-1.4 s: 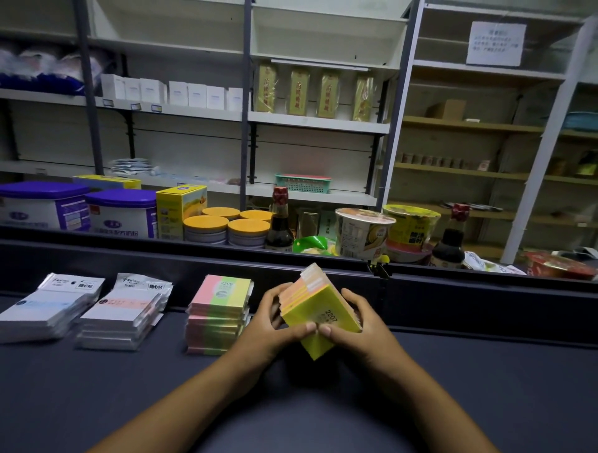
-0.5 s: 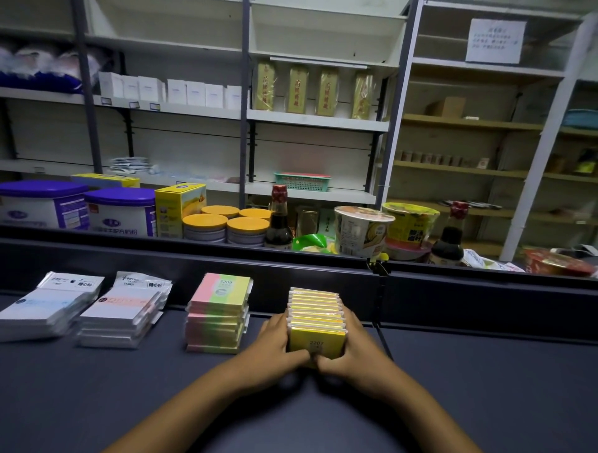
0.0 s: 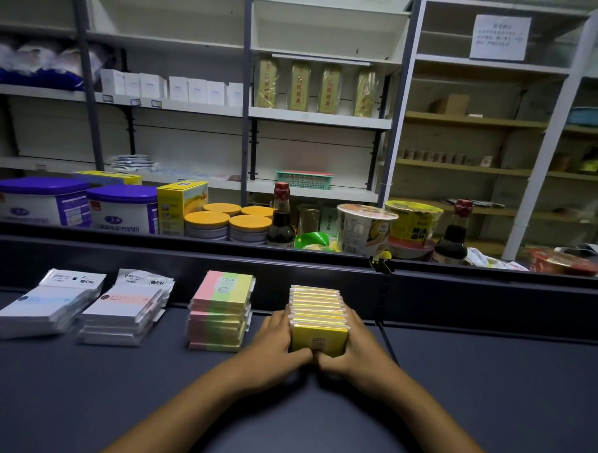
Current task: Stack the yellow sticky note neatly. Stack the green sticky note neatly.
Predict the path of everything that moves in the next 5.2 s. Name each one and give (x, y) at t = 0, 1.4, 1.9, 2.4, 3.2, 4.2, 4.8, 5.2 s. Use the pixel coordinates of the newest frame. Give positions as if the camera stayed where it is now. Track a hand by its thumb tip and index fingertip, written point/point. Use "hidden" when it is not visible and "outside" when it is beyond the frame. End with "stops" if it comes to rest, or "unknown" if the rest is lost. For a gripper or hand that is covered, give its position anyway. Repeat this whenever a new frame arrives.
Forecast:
stack of yellow sticky notes: (319, 321) (327, 317) (333, 317) stops
stack of pink-green-yellow striped sticky notes: (221, 310) (221, 310) (221, 310) (221, 310) (216, 309) (211, 301) (218, 300) (218, 303)
left hand: (311, 352)/(317, 310) (318, 300)/(305, 339) (323, 302)/(310, 339) (290, 291)/(281, 312) (204, 282)/(199, 313) (201, 319)/(222, 289) (209, 328)/(218, 287) (210, 326)/(219, 287)
right hand: (313, 354)/(313, 299) (330, 307)/(329, 332) (336, 298)/(339, 333) (350, 271)/(371, 253) (220, 283)/(252, 301) (201, 332)/(214, 289) (204, 333)/(250, 272) (216, 332)/(231, 285)

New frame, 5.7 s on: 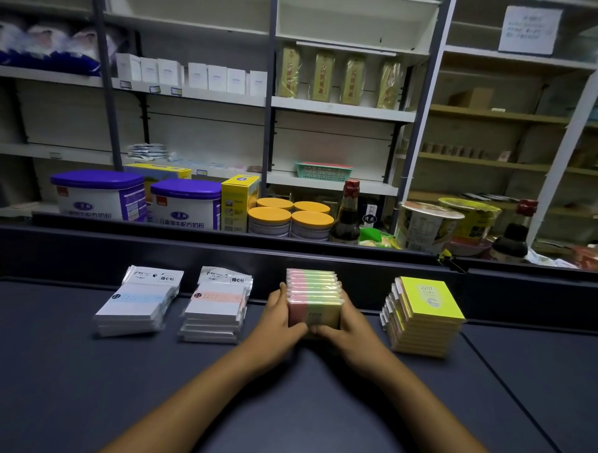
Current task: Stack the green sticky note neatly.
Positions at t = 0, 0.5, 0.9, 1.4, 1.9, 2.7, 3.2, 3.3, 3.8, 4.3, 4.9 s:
left hand: (303, 324)/(298, 280) (319, 329)/(279, 267) (315, 325)/(293, 255) (309, 326)/(294, 279) (307, 325)/(299, 279) (304, 321)/(289, 278) (313, 309)/(296, 277) (312, 303)/(297, 280) (316, 337)/(299, 287) (310, 332)/(310, 296) (312, 330)/(316, 299)
right hand: (315, 328)/(318, 284) (317, 333)/(339, 272) (309, 337)/(317, 289) (306, 335)/(317, 282) (307, 331)/(316, 280) (307, 327)/(308, 286) (313, 317)/(323, 278) (308, 312)/(328, 276) (326, 338)/(330, 276) (320, 339)/(316, 296) (322, 339)/(322, 297)

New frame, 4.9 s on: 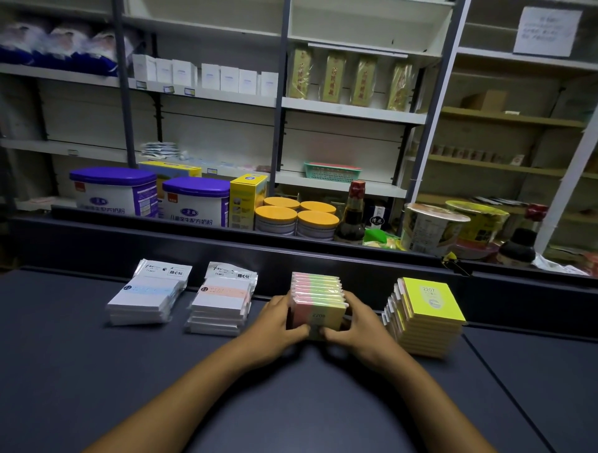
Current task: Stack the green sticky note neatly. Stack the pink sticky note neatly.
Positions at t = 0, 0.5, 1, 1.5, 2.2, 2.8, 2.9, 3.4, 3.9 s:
stack of pink-green-yellow striped sticky notes: (318, 303) (326, 292) (323, 302) (324, 304) (299, 297) stops
stack of white note packs with pink labels: (222, 299) (222, 299) (222, 299) (222, 299) (222, 299) (222, 300) (225, 299) (234, 284) (239, 288)
left hand: (313, 326)/(318, 296) (322, 295)/(316, 298) (316, 281)/(298, 317) (315, 283)/(301, 323) (218, 304)/(217, 294) (211, 283)/(195, 286) (213, 284)/(199, 288) (220, 292)/(207, 255) (223, 297)/(224, 270)
right hand: (323, 335)/(324, 295) (331, 299)/(325, 305) (334, 284)/(330, 320) (335, 285)/(334, 323) (279, 291)/(294, 262) (222, 285)/(248, 285) (227, 287)/(254, 284) (236, 297)/(251, 273) (237, 304)/(240, 280)

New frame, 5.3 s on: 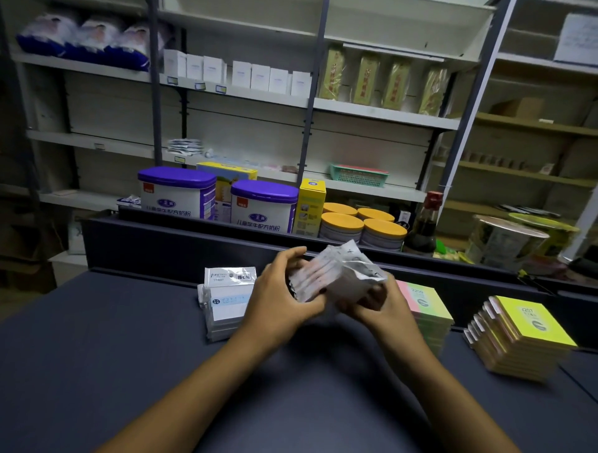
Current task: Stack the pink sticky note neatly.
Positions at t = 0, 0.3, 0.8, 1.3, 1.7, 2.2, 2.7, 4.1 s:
stack of white note packs with pink labels: (337, 277) (331, 291) (327, 307) (328, 307) (333, 300) (330, 305) (336, 273) (330, 299)
left hand: (323, 297)/(306, 248) (319, 298)/(306, 255) (315, 309)/(297, 269) (314, 307)/(298, 274) (314, 306)/(297, 271) (318, 312)/(296, 278) (317, 290)/(307, 269) (303, 315)/(314, 297)
right hand: (339, 308)/(356, 272) (330, 318)/(341, 275) (325, 330)/(340, 284) (335, 329)/(338, 283) (340, 326)/(343, 281) (334, 327)/(339, 286) (344, 290)/(351, 275) (338, 323)/(333, 293)

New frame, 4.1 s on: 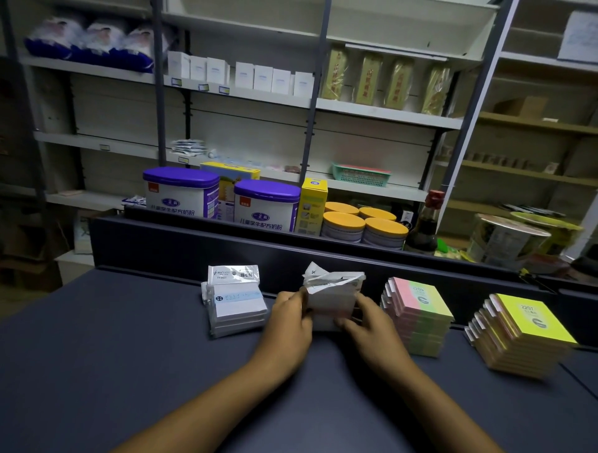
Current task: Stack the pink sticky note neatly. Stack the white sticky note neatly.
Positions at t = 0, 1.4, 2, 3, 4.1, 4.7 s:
stack of white note packs with blue labels: (235, 301) (235, 301) (235, 301) (229, 298) (239, 283) (241, 283)
left hand: (305, 311)/(316, 294) (324, 310)/(326, 294) (328, 320)/(310, 305) (220, 296)/(206, 303) (214, 297)/(225, 267) (228, 306)/(230, 275)
right hand: (339, 320)/(334, 290) (329, 313)/(338, 296) (326, 323)/(344, 289) (240, 295)/(263, 284) (245, 305)/(245, 277) (243, 306)/(247, 276)

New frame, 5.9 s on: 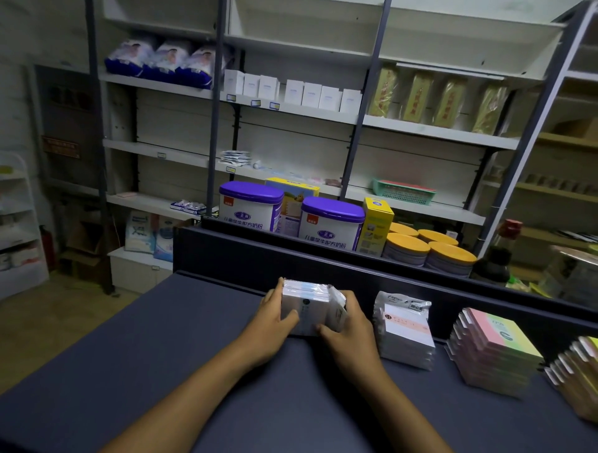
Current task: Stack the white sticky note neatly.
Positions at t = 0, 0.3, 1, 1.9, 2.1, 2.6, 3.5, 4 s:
stack of white note packs with blue labels: (311, 307) (313, 309) (317, 305) (320, 283) (323, 285) (316, 306) stops
left hand: (295, 309)/(281, 274) (294, 311)/(284, 275) (293, 310)/(290, 275) (300, 304)/(296, 278) (301, 307)/(291, 277) (290, 330)/(293, 307) (301, 309)/(293, 307) (300, 310)/(299, 304)
right hand: (322, 330)/(324, 296) (323, 329)/(327, 298) (326, 328)/(333, 297) (306, 315)/(315, 295) (324, 318)/(329, 292) (326, 333)/(326, 310) (330, 307)/(328, 316) (332, 306)/(328, 321)

